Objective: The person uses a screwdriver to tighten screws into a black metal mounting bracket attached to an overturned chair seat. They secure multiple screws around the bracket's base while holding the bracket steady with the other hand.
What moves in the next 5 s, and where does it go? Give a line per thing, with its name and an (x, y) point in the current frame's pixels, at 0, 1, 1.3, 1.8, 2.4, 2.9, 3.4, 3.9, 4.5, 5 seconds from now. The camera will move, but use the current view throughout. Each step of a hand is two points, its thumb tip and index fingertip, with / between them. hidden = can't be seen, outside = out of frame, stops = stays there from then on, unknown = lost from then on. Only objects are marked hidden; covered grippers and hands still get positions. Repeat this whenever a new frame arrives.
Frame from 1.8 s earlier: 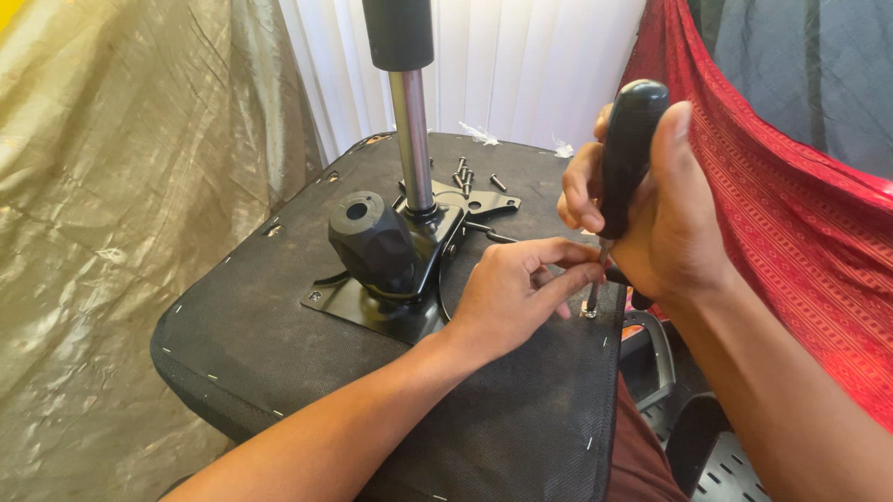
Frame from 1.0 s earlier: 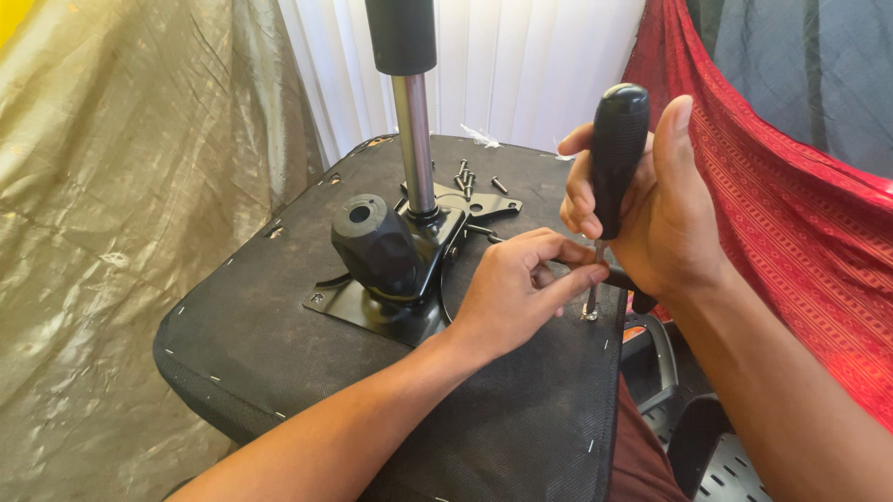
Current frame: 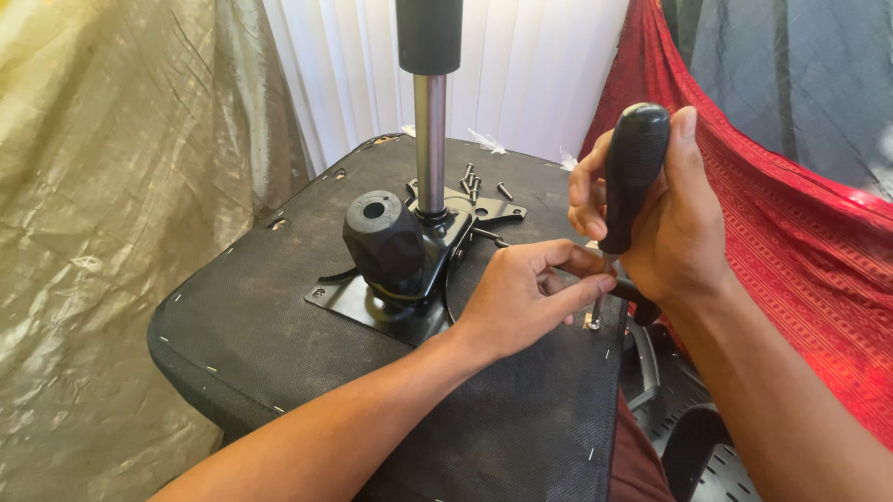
black-handled screwdriver: (627, 192) (642, 197) (646, 190) (629, 192) (624, 190) (622, 198) (622, 198) (628, 191) stops
left hand: (605, 284)/(607, 274) (605, 288)/(609, 280) (601, 287)/(609, 281) (607, 284)/(597, 286) (605, 280)/(591, 297) stops
right hand: (703, 109)/(601, 166) (727, 112)/(604, 176) (738, 125)/(621, 142) (704, 114)/(578, 157) (674, 131)/(602, 145) (688, 135)/(587, 145) (692, 125)/(587, 165) (709, 107)/(606, 159) (707, 110)/(606, 155) (707, 106)/(584, 155)

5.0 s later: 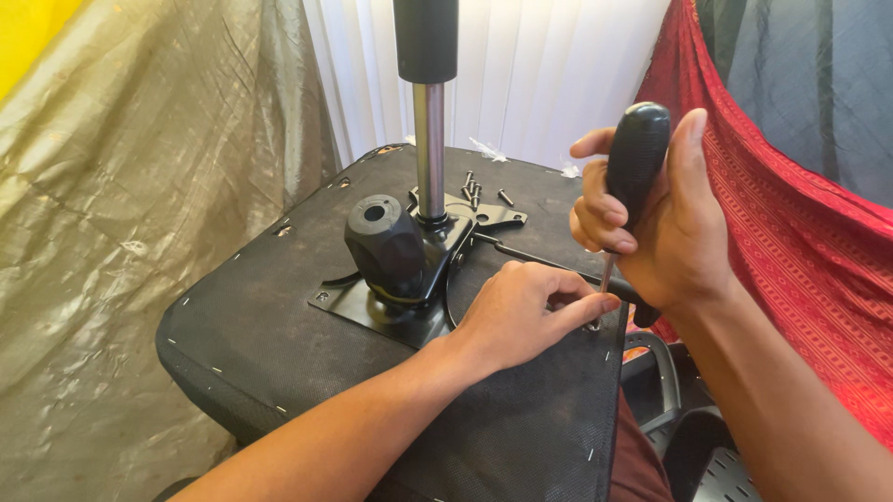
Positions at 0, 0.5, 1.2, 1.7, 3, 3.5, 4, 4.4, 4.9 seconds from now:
black-handled screwdriver: (627, 199) (623, 208) (636, 206) (642, 212) (623, 211) (630, 205) (618, 207) stops
left hand: (612, 306)/(595, 304) (615, 320)/(605, 311) (607, 321)/(608, 318) (603, 319)/(611, 320) (606, 321)/(610, 319) (607, 303)/(604, 322) (606, 298)/(610, 318) (606, 300)/(611, 320) (612, 302)/(603, 320)
right hand: (708, 116)/(587, 164) (698, 125)/(586, 179) (723, 126)/(601, 182) (725, 128)/(597, 167) (696, 135)/(592, 174) (711, 130)/(611, 179) (679, 142)/(589, 172) (685, 141)/(595, 168) (690, 134)/(589, 189)

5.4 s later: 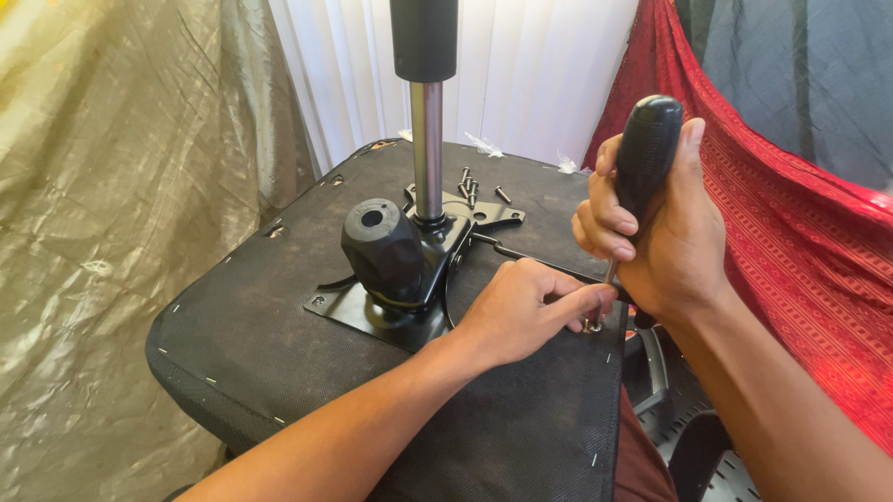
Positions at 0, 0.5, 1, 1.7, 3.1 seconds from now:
right hand: (715, 121)/(605, 169) (714, 120)/(605, 165) (719, 117)/(604, 163) (688, 129)/(605, 153) (701, 124)/(601, 162)

